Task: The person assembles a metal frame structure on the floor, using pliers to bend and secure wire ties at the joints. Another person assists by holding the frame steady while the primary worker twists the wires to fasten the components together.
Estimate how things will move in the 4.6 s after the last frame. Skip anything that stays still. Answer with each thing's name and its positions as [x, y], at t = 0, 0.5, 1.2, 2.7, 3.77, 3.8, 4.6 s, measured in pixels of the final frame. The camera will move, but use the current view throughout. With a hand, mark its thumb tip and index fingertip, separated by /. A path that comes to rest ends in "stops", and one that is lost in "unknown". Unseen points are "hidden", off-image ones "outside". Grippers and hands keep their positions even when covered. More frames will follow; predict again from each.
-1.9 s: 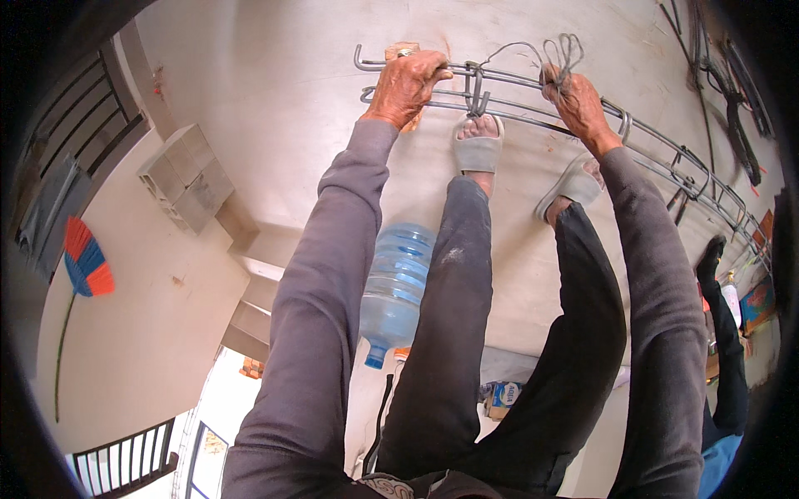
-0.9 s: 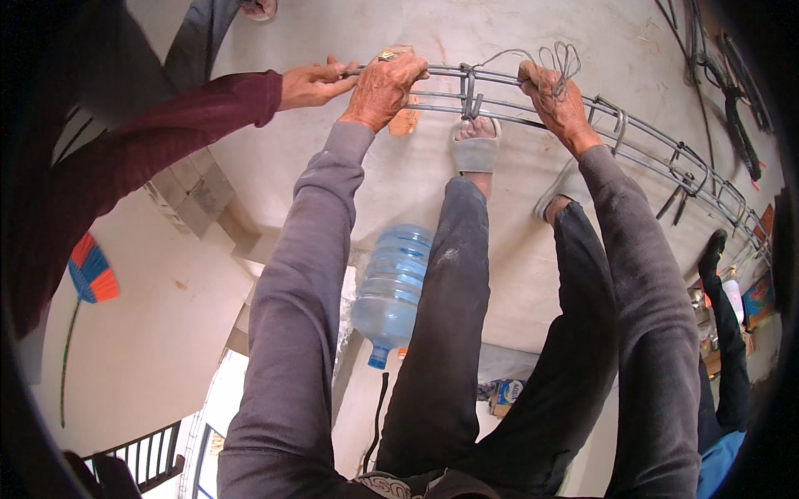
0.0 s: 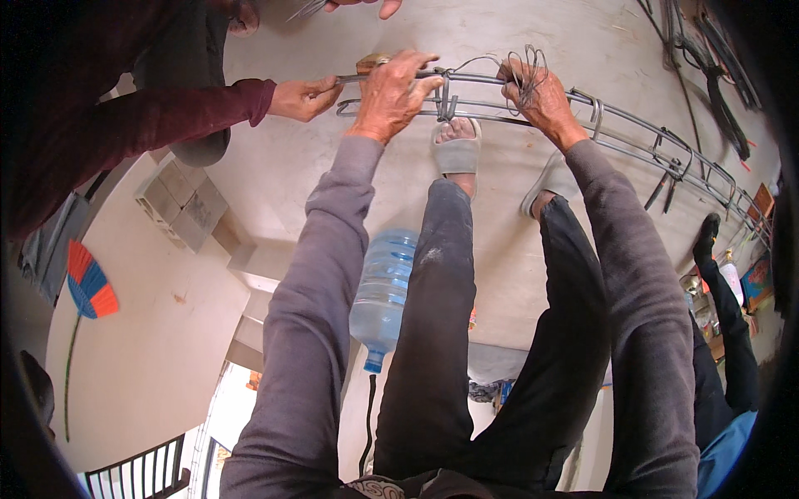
long steel rebar frame: [591, 120] [590, 118] [602, 126] [609, 129] [569, 124] [568, 123] [562, 124]
looped bundle of tie wire: [527, 74] [512, 80] [492, 75] [492, 58] [529, 75] stops
blue-handled pincer pliers: [664, 187] [664, 187] [664, 187] [642, 198] [504, 5] [496, 15] [475, 36]
left hand: [438, 77]/[433, 63] [445, 76]/[441, 72] [432, 76]/[424, 74] [435, 70]/[428, 68] [455, 77]/[447, 65] [457, 76]/[449, 64] [454, 76]/[452, 57]
right hand: [506, 85]/[506, 75] [509, 82]/[503, 77] [541, 156]/[540, 143] [637, 196]/[637, 198] outside outside [499, 13]/outside

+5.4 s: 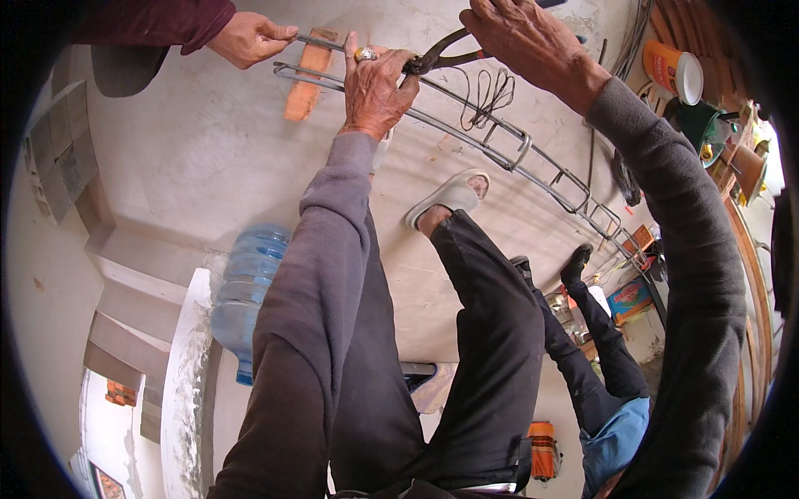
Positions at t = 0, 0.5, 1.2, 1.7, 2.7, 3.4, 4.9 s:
long steel rebar frame: [509, 146] [506, 144] [502, 145] [513, 150] [532, 173] [532, 173] [470, 135]
blue-handled pincer pliers: [459, 49] [466, 52] [475, 87] [468, 112] [475, 120] [498, 83] [469, 115]
left hand: [413, 73]/[416, 59] [422, 79]/[417, 62] [424, 85]/[417, 62] [419, 87]/[417, 62] [438, 106]/[449, 54] [491, 78]/[480, 68] [411, 82]/[412, 64]
right hand: [484, 33]/[494, 24] [493, 38]/[491, 30] [510, 108]/[506, 110] [484, 133]/[475, 142] [478, 134]/[467, 142] [529, 90]/[527, 76] [500, 151]/[480, 156]

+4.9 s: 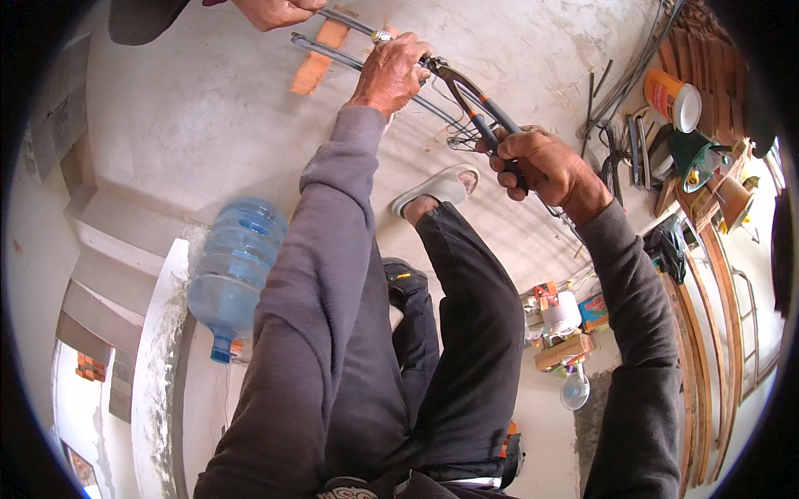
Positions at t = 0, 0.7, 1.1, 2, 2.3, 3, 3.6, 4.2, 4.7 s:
long steel rebar frame: [474, 130] [468, 129] [511, 147] [511, 147] [511, 147] [509, 147] [507, 146] [511, 151] [511, 151]
blue-handled pincer pliers: [478, 111] [476, 116] [484, 112] [527, 86] [529, 90] [490, 96] [483, 100] [491, 94] [506, 109]
left hand: [424, 72]/[428, 55] [424, 71]/[428, 54] [421, 78]/[438, 50] [514, 99]/[517, 67] [507, 93]/[521, 65] [424, 78]/[416, 72] [419, 69]/[412, 73] [439, 80]/[445, 47] [493, 95]/[494, 64]
right hand: [504, 149]/[483, 151] [490, 159]/[473, 158] [507, 147]/[484, 150] [546, 98]/[548, 79] [549, 93]/[548, 81] [537, 127]/[528, 120] [527, 138]/[517, 122] [535, 131]/[526, 122] [531, 133]/[512, 145]

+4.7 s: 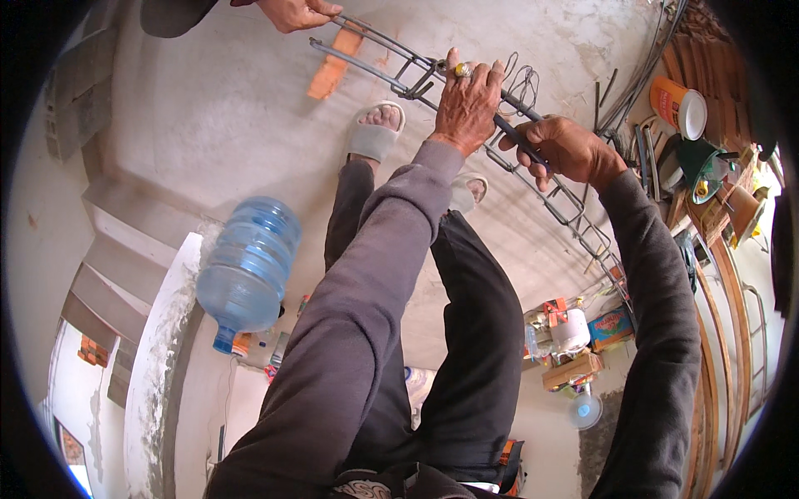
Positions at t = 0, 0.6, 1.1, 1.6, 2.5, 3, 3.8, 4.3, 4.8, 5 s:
blue-handled pincer pliers: [506, 112] [514, 97] [514, 90] [519, 90] [521, 73] [527, 77] [498, 103] [515, 114] [519, 99] [522, 100]
left hand: [495, 100]/[495, 70] [495, 92]/[495, 75] [505, 100]/[500, 48] [496, 88]/[498, 43] [505, 81]/[505, 57] [510, 86]/[508, 58] [460, 104]/[466, 52] [500, 96]/[515, 48] [499, 90]/[510, 38] [498, 95]/[512, 46]
right hand: [528, 133]/[512, 146] [543, 106]/[544, 96] [546, 108]/[542, 102] [541, 100]/[543, 110] [546, 72]/[533, 48] [554, 79]/[535, 57] [537, 125]/[518, 138] [532, 123]/[529, 125] [542, 103]/[543, 95] [546, 108]/[544, 96]

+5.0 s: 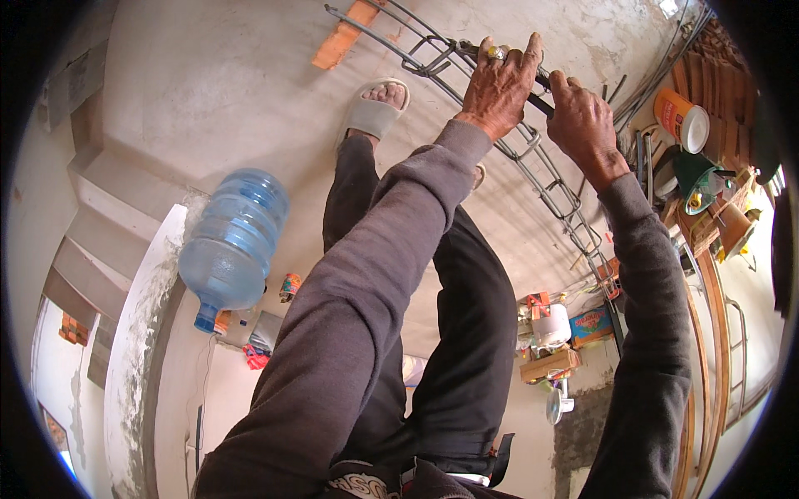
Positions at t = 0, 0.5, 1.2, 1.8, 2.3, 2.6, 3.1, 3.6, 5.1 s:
looped bundle of tie wire: hidden hidden hidden hidden hidden [519, 266] [540, 445] [498, 426] [272, 278]
blue-handled pincer pliers: [538, 91] [532, 106] [551, 93] [529, 112] [527, 155] [533, 250] [537, 372] [524, 436] [500, 234]
left hand: [513, 83]/[535, 37] [511, 98]/[534, 56] [515, 96]/[551, 55] [509, 89]/[538, 69] [502, 139]/[529, 120] [512, 238]/[548, 206] [546, 394]/[557, 326] [497, 376]/[506, 338] [214, 206]/[222, 212]
right hand: [561, 102]/[560, 90] [544, 109]/[534, 133] [567, 106]/[562, 106] [537, 131]/[545, 136] [557, 196]/[539, 192] [553, 297]/[525, 282] [516, 411]/[505, 388] [504, 475]/[479, 431] [489, 245]/[478, 246]

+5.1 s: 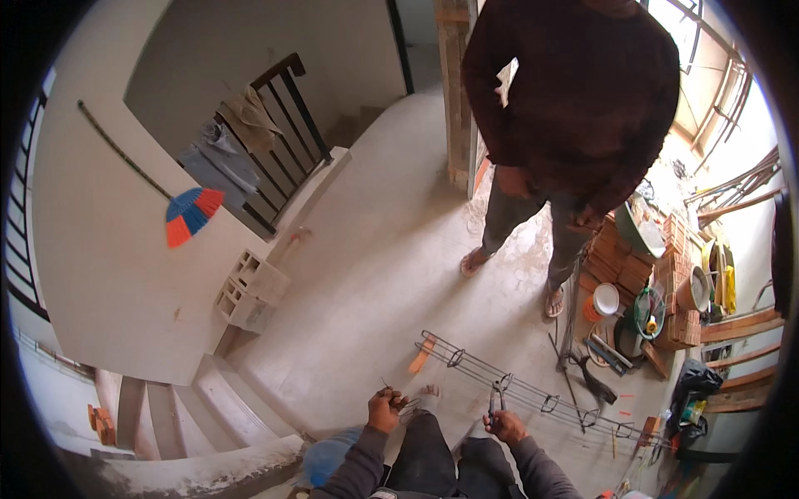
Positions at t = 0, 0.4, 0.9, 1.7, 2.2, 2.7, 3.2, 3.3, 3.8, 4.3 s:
looped bundle of tie wire: [407, 404] [389, 404] [418, 376] [423, 380] [416, 378] stops
blue-handled pincer pliers: [496, 405] [476, 387] [469, 380] [464, 372] [459, 368] [458, 367] [459, 369] [463, 370] [459, 371] [458, 358]
left hand: [384, 389]/[387, 390] [378, 373]/[382, 377] [419, 363]/[413, 372] [431, 353]/[431, 358] stops
right hand: [493, 412]/[489, 416] [473, 395]/[468, 398] [469, 385]/[463, 387] [457, 380]/[453, 380] [455, 377]/[451, 377] [454, 377]/[449, 378] [454, 379]/[449, 380] [456, 379]/[451, 379] [454, 384]/[450, 383] [449, 367]/[446, 370]

